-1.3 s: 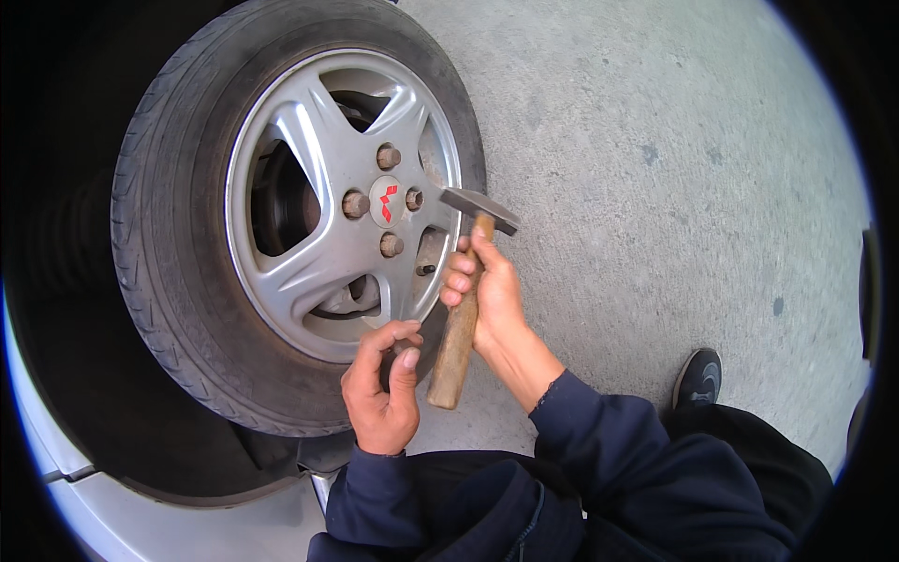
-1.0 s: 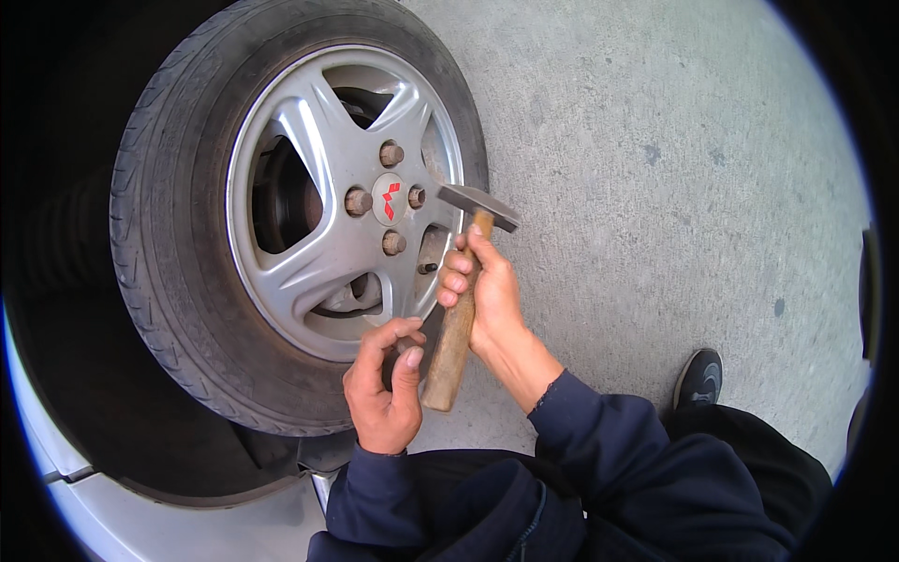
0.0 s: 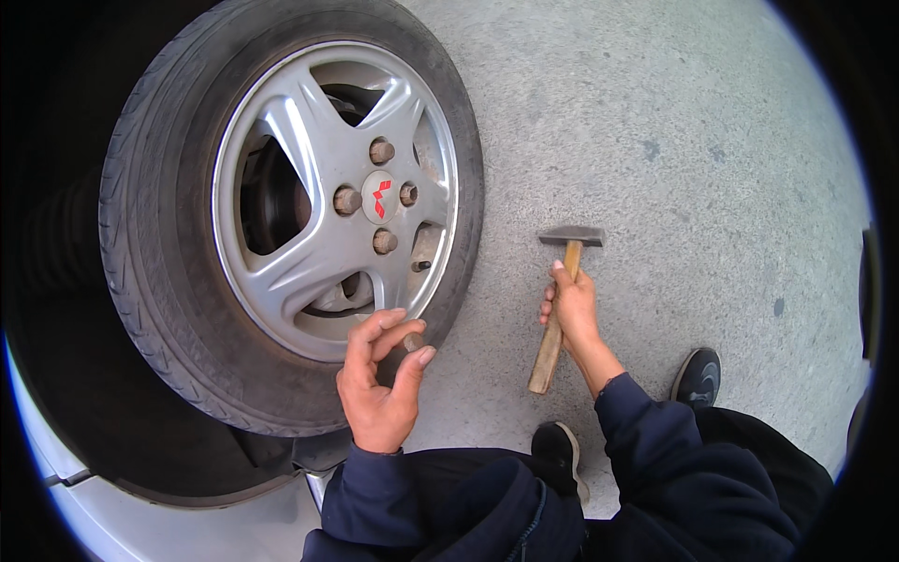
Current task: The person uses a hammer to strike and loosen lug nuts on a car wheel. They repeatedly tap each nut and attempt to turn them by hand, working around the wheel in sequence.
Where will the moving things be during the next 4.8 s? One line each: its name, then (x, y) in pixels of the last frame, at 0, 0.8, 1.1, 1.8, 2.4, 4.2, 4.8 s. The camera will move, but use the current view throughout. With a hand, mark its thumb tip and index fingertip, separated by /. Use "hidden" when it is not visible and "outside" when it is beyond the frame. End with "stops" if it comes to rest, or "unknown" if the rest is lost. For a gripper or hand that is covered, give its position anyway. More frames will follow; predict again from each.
hammer with wooden handle: (559, 311) (566, 286) stops
small metal lug nut cap: (413, 341) (430, 304) (429, 194) stops
left hand: (426, 351)/(394, 314) (434, 317)/(421, 273) (352, 372)/(329, 347) (329, 401)/(337, 376) (359, 391)/(361, 387) (235, 430)/(225, 394) (235, 429)/(226, 387)
right hand: (555, 260)/(550, 273) (438, 303)/(430, 300) (431, 197)/(430, 190) (426, 199)/(428, 190) (425, 198)/(426, 189) (428, 201)/(442, 204) (426, 201)/(448, 212)

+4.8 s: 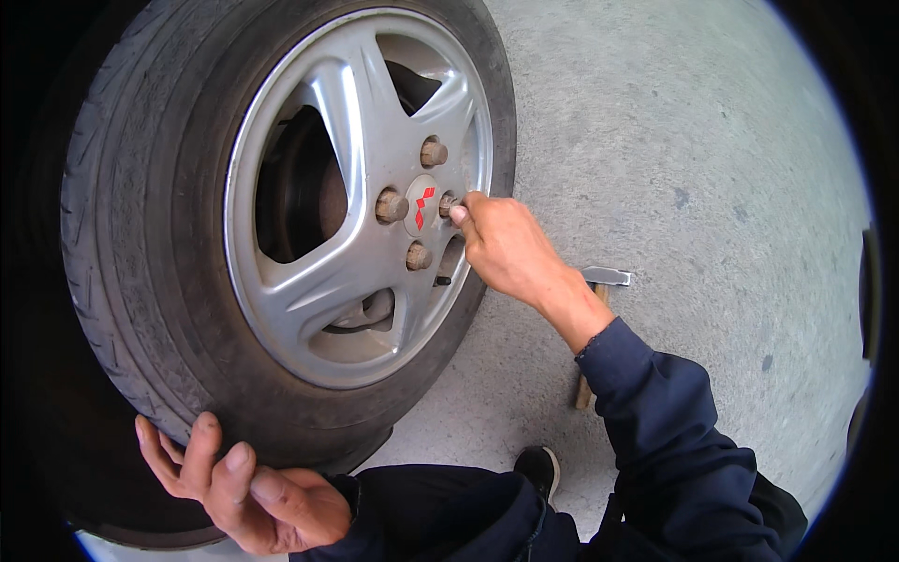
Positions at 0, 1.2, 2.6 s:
left hand: (240, 475)/(231, 430) (255, 459)/(248, 419) (464, 211)/(479, 198)
right hand: (459, 213)/(478, 228) (460, 211)/(462, 204) (477, 199)/(477, 189)

